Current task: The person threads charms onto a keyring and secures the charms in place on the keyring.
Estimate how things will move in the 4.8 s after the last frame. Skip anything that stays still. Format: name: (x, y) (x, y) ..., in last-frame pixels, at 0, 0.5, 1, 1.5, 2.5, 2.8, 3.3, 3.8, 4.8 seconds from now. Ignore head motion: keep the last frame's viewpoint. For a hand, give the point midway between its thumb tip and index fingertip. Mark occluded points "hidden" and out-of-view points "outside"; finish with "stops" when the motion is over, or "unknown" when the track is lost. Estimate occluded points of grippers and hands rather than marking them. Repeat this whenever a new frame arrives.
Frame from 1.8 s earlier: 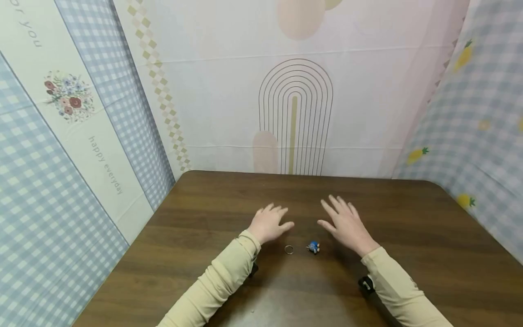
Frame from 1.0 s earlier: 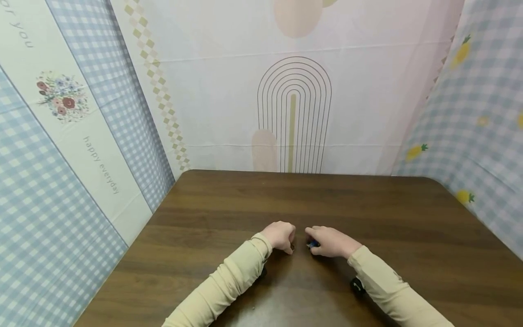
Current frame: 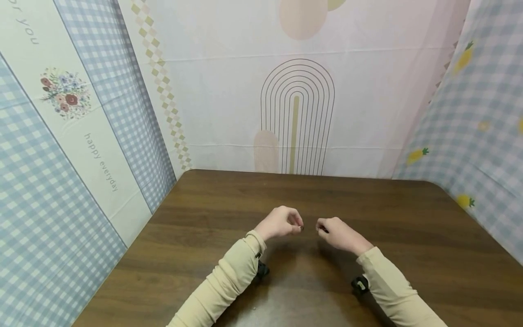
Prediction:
silver metal keyring: (300, 229) (299, 212) (296, 204) (297, 206) (307, 203) (306, 204) (306, 199) stops
small blue charm: (324, 230) (321, 221) (315, 217) (318, 215) (324, 208) stops
left hand: (302, 228) (302, 209) (298, 201) (300, 201) (308, 202) (308, 201) (306, 196) stops
right hand: (319, 231) (314, 222) (306, 210) (305, 212) (312, 199) (313, 203) (315, 201) stops

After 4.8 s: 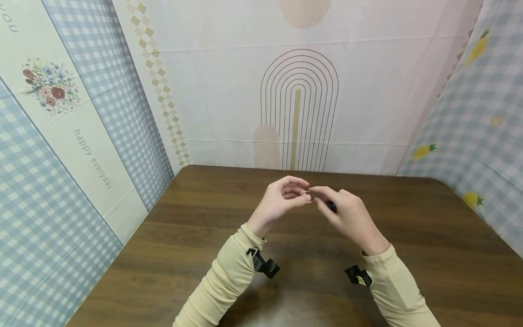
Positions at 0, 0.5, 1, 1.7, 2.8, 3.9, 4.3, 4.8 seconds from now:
silver metal keyring: (310, 196) (307, 201) (304, 201) (303, 206) (312, 202) stops
small blue charm: (330, 206) (328, 211) (325, 213) (324, 216) (332, 207) stops

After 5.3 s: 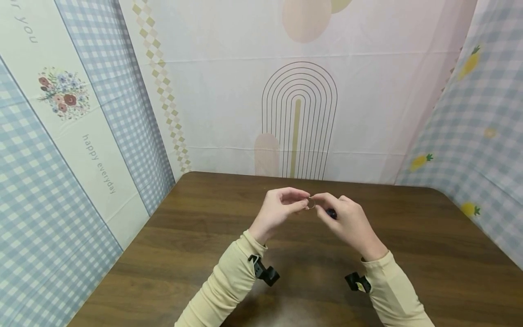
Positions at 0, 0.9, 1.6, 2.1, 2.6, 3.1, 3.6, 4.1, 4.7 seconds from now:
silver metal keyring: (310, 203) (309, 204) (306, 207) (304, 208) (303, 211) (303, 213) (308, 205) (315, 198) (317, 195)
small blue charm: (331, 213) (330, 214) (329, 218) (327, 220) (325, 221) (325, 221) (329, 216) (335, 208) (339, 200)
left hand: (310, 199) (310, 199) (308, 203) (305, 205) (304, 205) (303, 203) (308, 202) (313, 197) (317, 191)
right hand: (318, 204) (317, 205) (315, 208) (315, 210) (313, 212) (313, 212) (317, 206) (321, 197) (324, 195)

